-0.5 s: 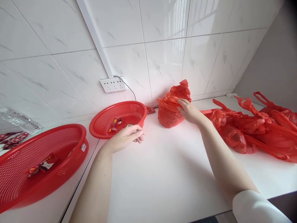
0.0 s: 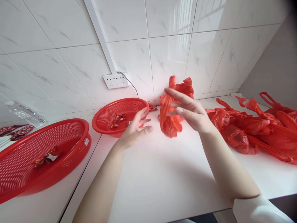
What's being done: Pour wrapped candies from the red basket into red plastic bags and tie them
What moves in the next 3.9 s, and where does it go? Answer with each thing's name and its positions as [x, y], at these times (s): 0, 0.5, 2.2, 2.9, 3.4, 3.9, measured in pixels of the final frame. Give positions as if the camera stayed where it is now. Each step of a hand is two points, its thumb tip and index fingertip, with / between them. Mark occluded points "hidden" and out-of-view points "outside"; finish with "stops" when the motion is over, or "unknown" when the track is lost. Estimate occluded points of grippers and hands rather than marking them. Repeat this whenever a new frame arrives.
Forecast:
red plastic bag: [170, 115] [141, 131] [155, 131] [155, 130] [159, 136] [158, 138]
left hand: [154, 126]/[150, 108] [134, 111]/[133, 114] [151, 150]/[152, 148] unknown
right hand: [177, 110]/[168, 89] [161, 129]/[150, 126] [171, 116]/[165, 99] [172, 116]/[165, 104] [159, 152]/[154, 156] unknown

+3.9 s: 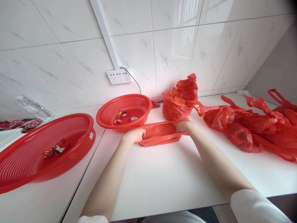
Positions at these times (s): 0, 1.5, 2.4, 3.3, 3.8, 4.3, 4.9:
red plastic bag: [160, 134] [158, 138] [157, 143] stops
small red basket: [124, 112] [124, 112] [122, 107] [128, 96] [127, 94] [142, 94] [132, 101]
brown and white wrapped candy: [134, 118] [134, 118] [134, 118] [156, 129] [154, 132] hidden hidden
left hand: [140, 142]/[145, 139] [152, 152]/[152, 130] [134, 130]/[136, 128] [138, 131]/[141, 128] [138, 131]/[140, 129] [145, 135]/[150, 130] [141, 131]/[146, 126]

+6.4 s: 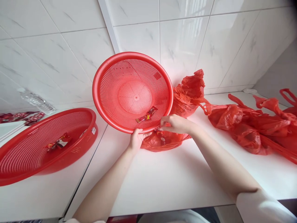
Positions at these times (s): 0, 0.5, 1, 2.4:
small red basket: [133, 94] [157, 94] [141, 93] [141, 93]
dark red wrapped candy: [153, 111] [153, 111] [153, 111] [156, 119]
pink and gold wrapped candy: [140, 120] [152, 123] [153, 127] [153, 145]
left hand: [144, 128]/[147, 126] [153, 135]/[155, 130] [147, 131]/[150, 126] [148, 131]/[151, 127]
right hand: [162, 128]/[163, 128] [153, 131]/[150, 121] [153, 128]/[151, 129] [157, 123]/[157, 123]

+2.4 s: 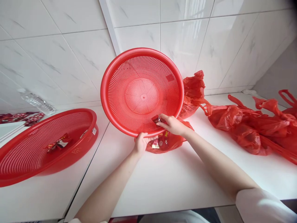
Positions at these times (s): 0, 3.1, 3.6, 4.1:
small red basket: [142, 94] hidden hidden [126, 105]
large red basket: [49, 144] outside [22, 153] [32, 142]
right hand: [158, 124]/[157, 123] [68, 163]/[68, 150] [73, 159]/[75, 144] [157, 150]/[152, 140]

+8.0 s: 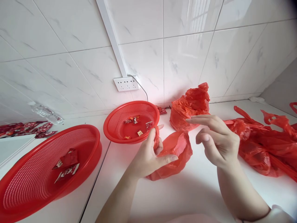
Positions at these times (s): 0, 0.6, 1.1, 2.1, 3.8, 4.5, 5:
red plastic bag: [171, 156] [164, 163] [162, 162] [165, 163] [200, 157] [273, 126] hidden
left hand: [177, 156]/[164, 127] [171, 150]/[169, 163] [153, 130]/[164, 128] [157, 141]/[165, 154] [154, 135]/[152, 139] stops
right hand: [199, 136]/[197, 145] [178, 150]/[168, 145] [183, 149]/[182, 151] [172, 129]/[173, 133] [212, 152]/[194, 148] [271, 129]/[265, 122] [243, 109]/[241, 104]

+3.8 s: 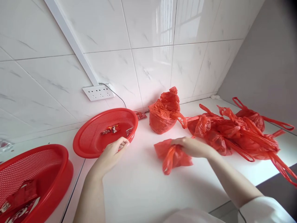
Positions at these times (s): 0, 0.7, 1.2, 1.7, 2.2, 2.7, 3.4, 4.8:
red plastic bag: [174, 155] [224, 118] hidden hidden hidden hidden hidden hidden
red plastic bag: [170, 99] [170, 99] [170, 99] [168, 100] [172, 108] [170, 105] hidden [131, 187]
left hand: [130, 144]/[129, 148] [128, 145]/[127, 149] [128, 145]/[127, 149] [126, 145]/[126, 150] [126, 146]/[126, 151] [127, 147]/[127, 152] [132, 142]/[127, 128] [114, 143]/[121, 146]
right hand: [184, 148]/[170, 148] [224, 120]/[221, 115] [204, 107]/[203, 103] [173, 100]/[171, 98] [171, 103]/[173, 107] [176, 104]/[171, 96] unknown

